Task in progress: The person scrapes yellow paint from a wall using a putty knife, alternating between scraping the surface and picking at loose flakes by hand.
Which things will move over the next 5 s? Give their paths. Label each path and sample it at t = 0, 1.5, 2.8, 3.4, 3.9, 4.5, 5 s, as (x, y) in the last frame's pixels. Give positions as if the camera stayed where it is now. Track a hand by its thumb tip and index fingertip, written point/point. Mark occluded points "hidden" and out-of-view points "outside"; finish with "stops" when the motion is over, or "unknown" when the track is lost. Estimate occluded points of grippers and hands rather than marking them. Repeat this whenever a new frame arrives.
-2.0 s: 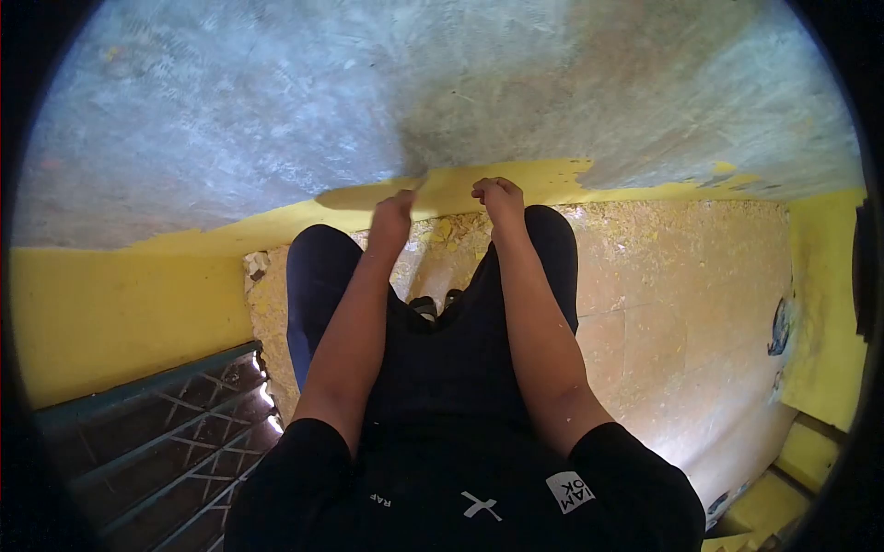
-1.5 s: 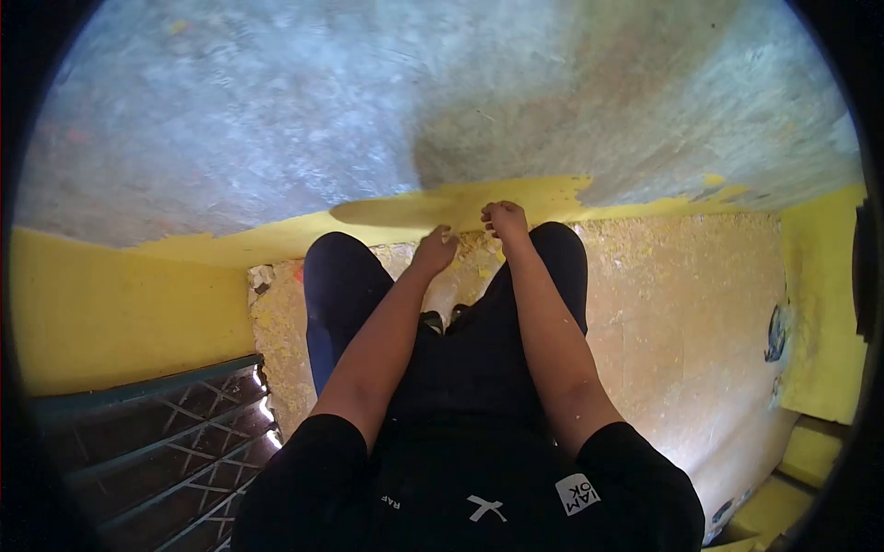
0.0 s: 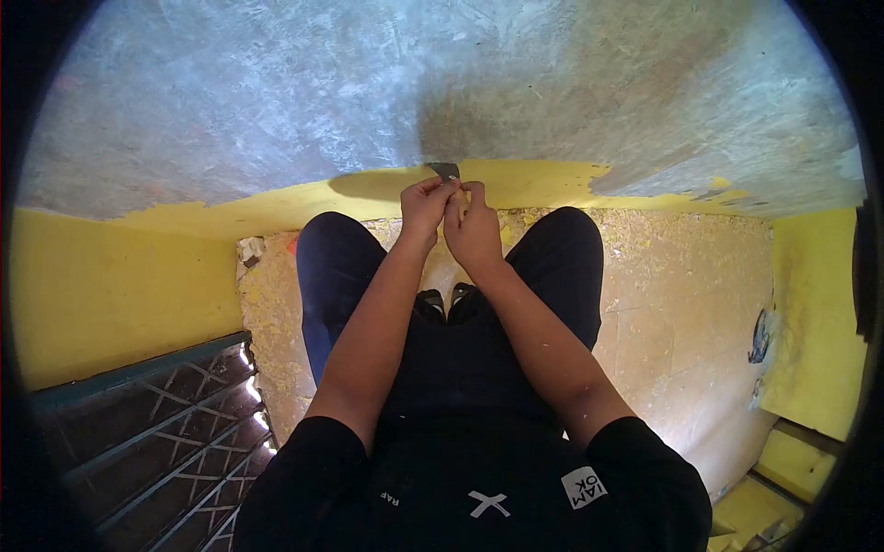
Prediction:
putty knife with wooden handle: (453, 184) (448, 195) (444, 192) (462, 210) (444, 191) (438, 193) (464, 200)
left hand: (455, 180)/(457, 185) (418, 204)/(422, 202) (400, 204)/(413, 205) (391, 207)/(406, 207) (398, 210)/(414, 211) (388, 210)/(404, 210) (391, 210)/(406, 210)

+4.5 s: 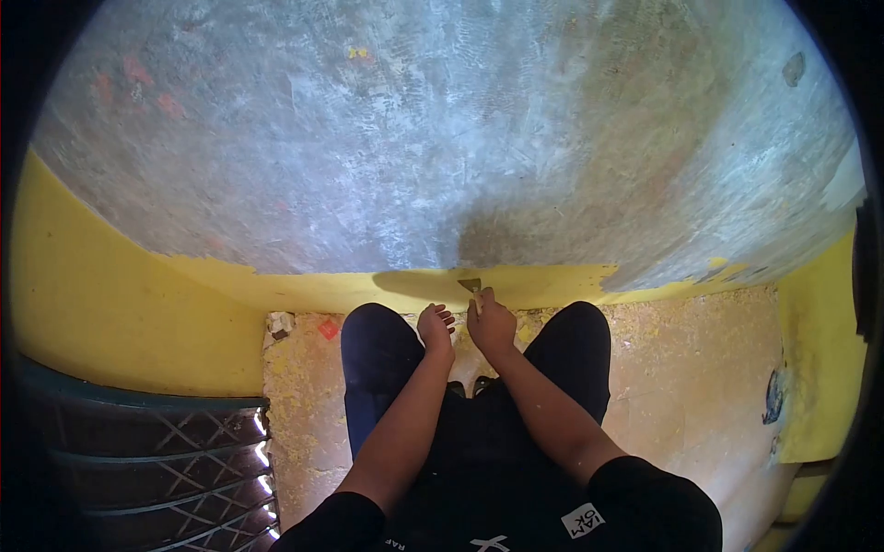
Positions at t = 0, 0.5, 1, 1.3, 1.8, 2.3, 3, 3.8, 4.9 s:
putty knife with wooden handle: (477, 293) (495, 299) (473, 292) (486, 283) (476, 284) (472, 285) (456, 289) (473, 321) (487, 326)
left hand: (431, 304)/(444, 305) (435, 304)/(447, 306) (442, 304)/(454, 307) (435, 305)/(448, 307) (440, 304)/(453, 306) (427, 304)/(442, 305) (408, 305)/(427, 305) (423, 307)/(438, 309) (490, 305)/(489, 304)
right hand: (476, 305)/(486, 294) (488, 300)/(497, 292) (475, 303)/(483, 295) (483, 294)/(493, 289) (472, 297)/(478, 291) (465, 302)/(472, 292) (451, 302)/(455, 290) (474, 310)/(480, 308) (493, 325)/(487, 350)

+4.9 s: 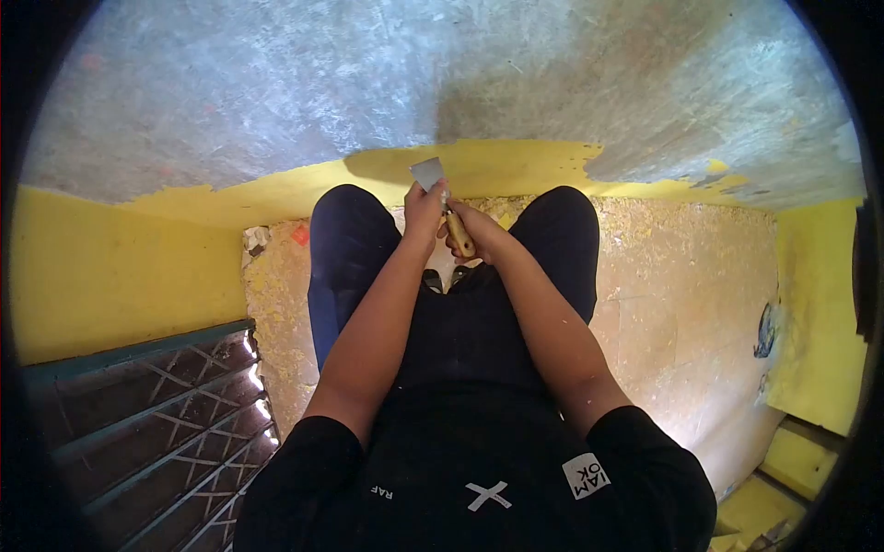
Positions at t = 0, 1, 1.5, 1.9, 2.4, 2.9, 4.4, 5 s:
putty knife with wooden handle: (443, 203) (469, 177) (464, 176) (450, 177) (446, 191) (434, 182) (412, 192) (426, 180)
left hand: (445, 178)/(445, 178) (440, 181)/(442, 187) (422, 183)/(430, 186) (406, 185)/(416, 187) (445, 190)/(447, 190) (433, 184)/(431, 182) (415, 171)/(418, 187) (425, 172)/(426, 176)
right hand: (450, 201)/(445, 231) (469, 175)/(465, 196) (464, 171)/(456, 193) (450, 172)/(439, 195) (452, 191)/(433, 202) (479, 164)/(476, 173) (421, 254)/(409, 212) (406, 234)/(409, 208)

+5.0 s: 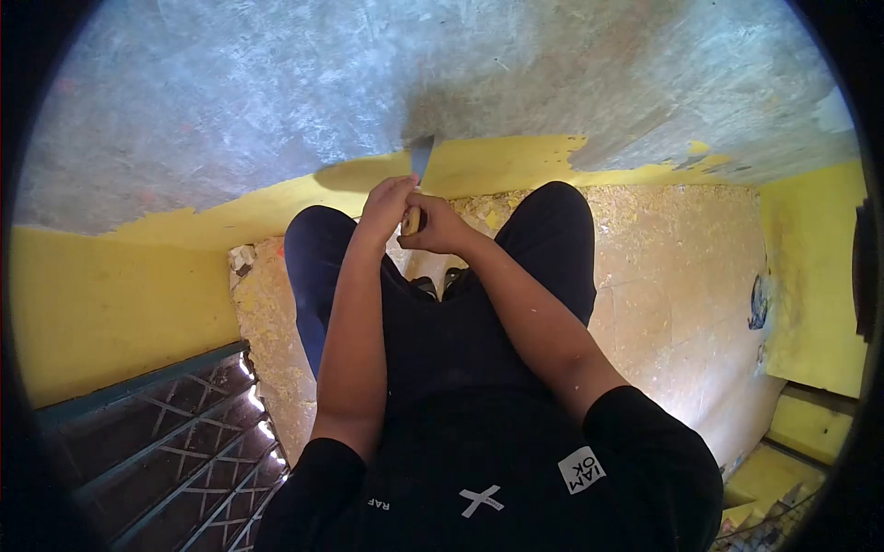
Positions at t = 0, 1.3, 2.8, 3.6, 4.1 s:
putty knife with wooden handle: (417, 185) (425, 179) (451, 193) (435, 176) (443, 190)
right hand: (401, 242)/(401, 215) (413, 207)/(418, 197) (447, 178)/(439, 192) (443, 155)/(439, 171) (450, 165)/(444, 184)

